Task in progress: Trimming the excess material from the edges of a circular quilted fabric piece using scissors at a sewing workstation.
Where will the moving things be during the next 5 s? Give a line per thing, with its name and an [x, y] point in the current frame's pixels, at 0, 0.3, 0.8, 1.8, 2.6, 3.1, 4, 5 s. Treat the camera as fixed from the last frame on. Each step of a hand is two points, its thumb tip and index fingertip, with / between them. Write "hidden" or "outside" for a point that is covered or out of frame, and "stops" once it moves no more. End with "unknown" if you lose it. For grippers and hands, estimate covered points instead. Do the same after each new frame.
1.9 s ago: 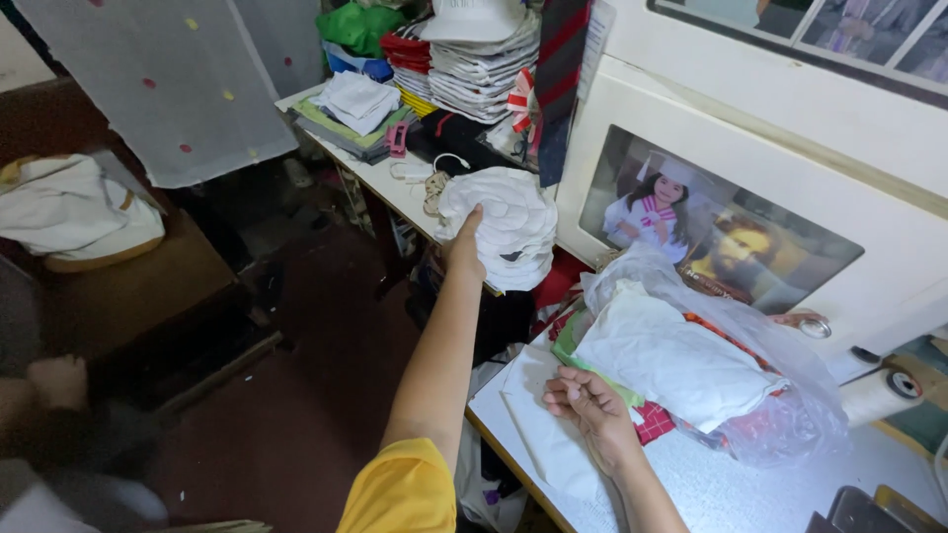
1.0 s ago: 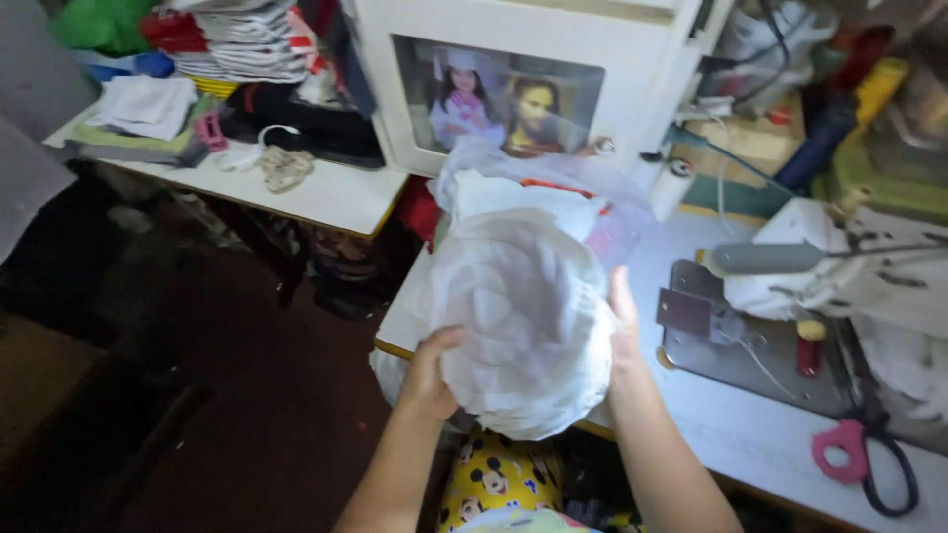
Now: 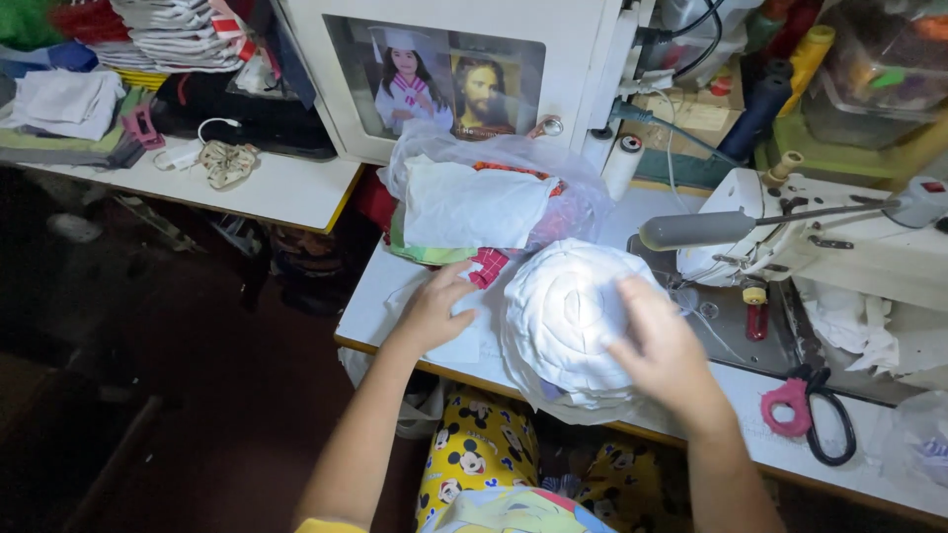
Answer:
stack of round white quilted fabric: [581, 323] [587, 323] [592, 325] [583, 332] [584, 327] [595, 327] [589, 335] [570, 306]
left hand: [474, 315]/[477, 291] [477, 290]/[475, 275] [539, 317]/[538, 287] [533, 307]/[537, 302] [546, 356]/[531, 331] [566, 316]/[525, 286] [552, 292]/[556, 265] [579, 334]/[602, 302]
right hand: [594, 344]/[613, 282] [575, 382]/[573, 325] [570, 369]/[563, 330] [647, 318]/[646, 293] [647, 334]/[653, 302] [569, 385]/[557, 353] [667, 344]/[673, 315] [673, 365]/[678, 343]

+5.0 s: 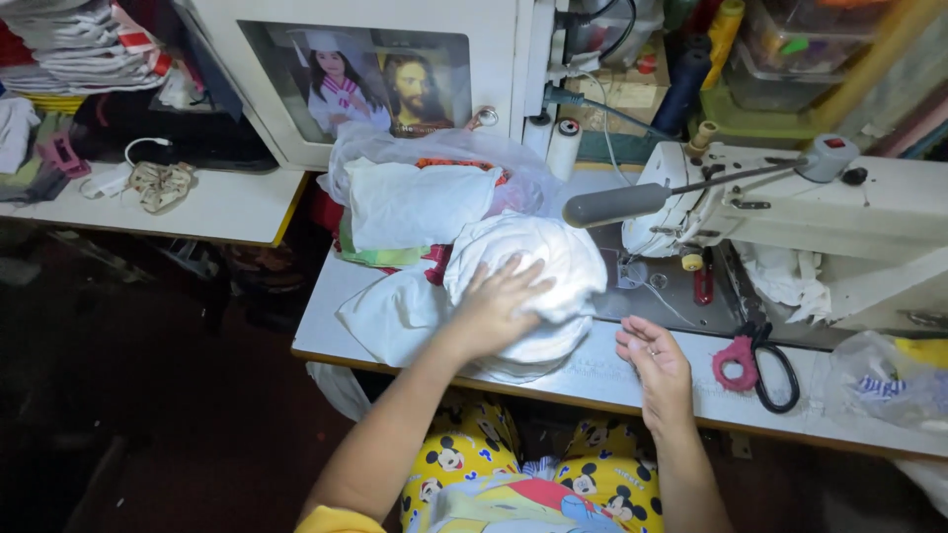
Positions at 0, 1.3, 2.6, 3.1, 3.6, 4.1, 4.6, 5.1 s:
stack of round white quilted fabric: [524, 290] [522, 307] [526, 296] [599, 310] [583, 337] [564, 321] [527, 310] [531, 313]
left hand: [535, 316]/[554, 283] [389, 408]/[405, 394] [457, 313]/[466, 309] [503, 316]/[548, 286] [632, 372]/[636, 300] [548, 301]/[552, 269] [461, 262]/[456, 237] [485, 322]/[473, 335]
right hand: [629, 337]/[632, 315] [550, 320]/[534, 306] [544, 287]/[553, 247] [608, 307]/[603, 263] [596, 337]/[584, 187] [578, 305]/[583, 255] [532, 356]/[521, 313] [525, 410]/[521, 324]

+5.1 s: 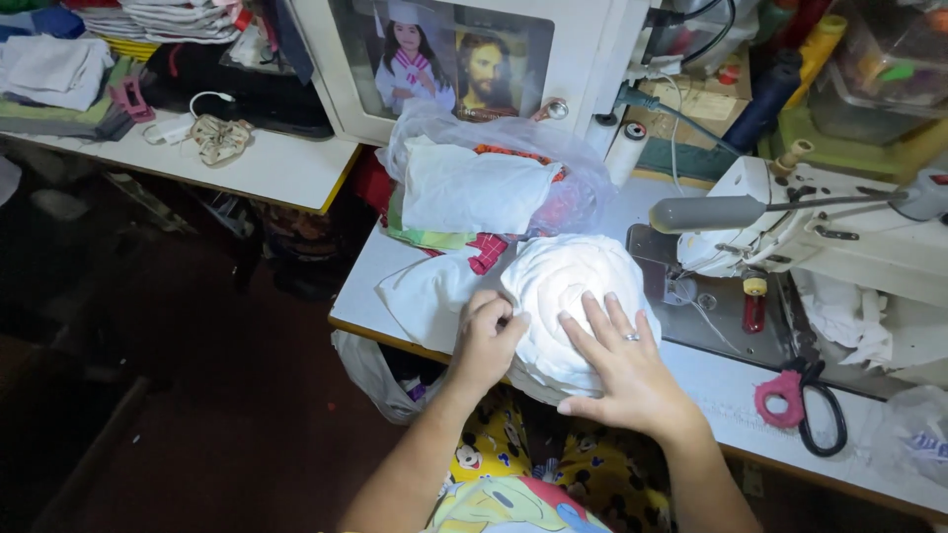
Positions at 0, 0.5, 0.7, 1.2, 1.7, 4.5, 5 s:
stack of round white quilted fabric: [575, 314] [575, 312] [574, 314] [564, 310] [568, 306] [277, 157] [275, 164]
left hand: [526, 316]/[511, 328] [510, 304]/[504, 301] [518, 323]/[500, 297] [515, 330]/[512, 304] [529, 306]/[507, 263] [228, 142]/[201, 144] [221, 166]/[217, 187]
right hand: [557, 411]/[562, 324] [625, 315]/[612, 287] [637, 287]/[625, 268] [561, 391]/[561, 317] [626, 315]/[648, 274] unknown

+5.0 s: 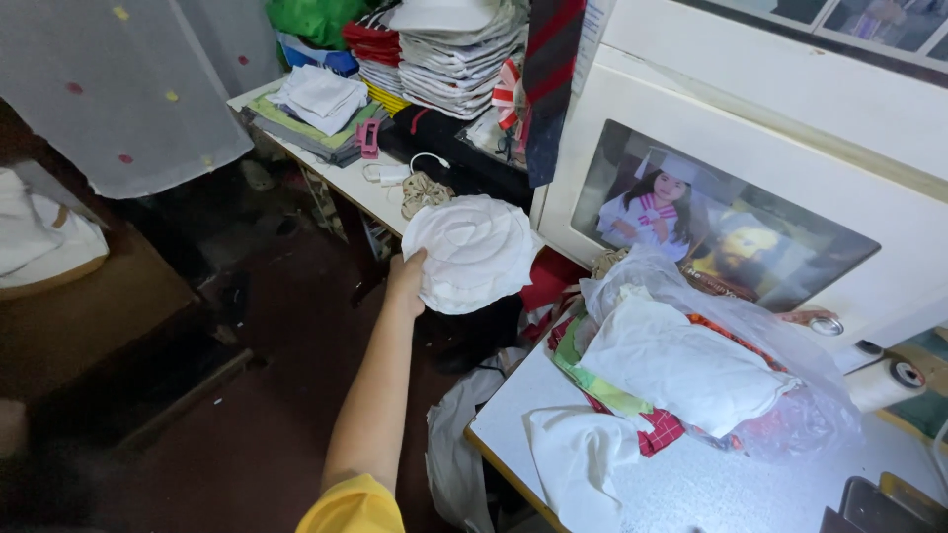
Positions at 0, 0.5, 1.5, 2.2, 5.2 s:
stack of round white quilted fabric: [470, 253] [467, 264] outside outside [472, 251]
left hand: [427, 243]/[409, 253] [443, 260]/[424, 255] outside/[821, 526] outside [464, 277]/[414, 267]

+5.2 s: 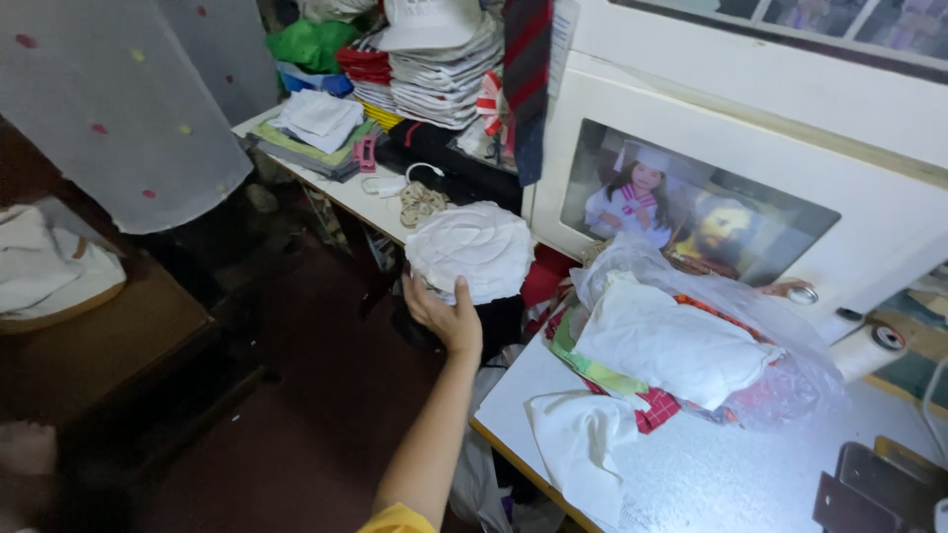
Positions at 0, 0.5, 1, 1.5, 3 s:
white fabric scrap: [582, 443] [582, 443] [602, 452] outside [588, 444]
white rectangular fabric piece: [667, 345] [667, 345] [667, 345] [667, 345] outside
left hand: [464, 277]/[417, 270] [497, 274]/[473, 246] [586, 424]/[578, 416] [711, 499]/[730, 489] outside/[726, 525]

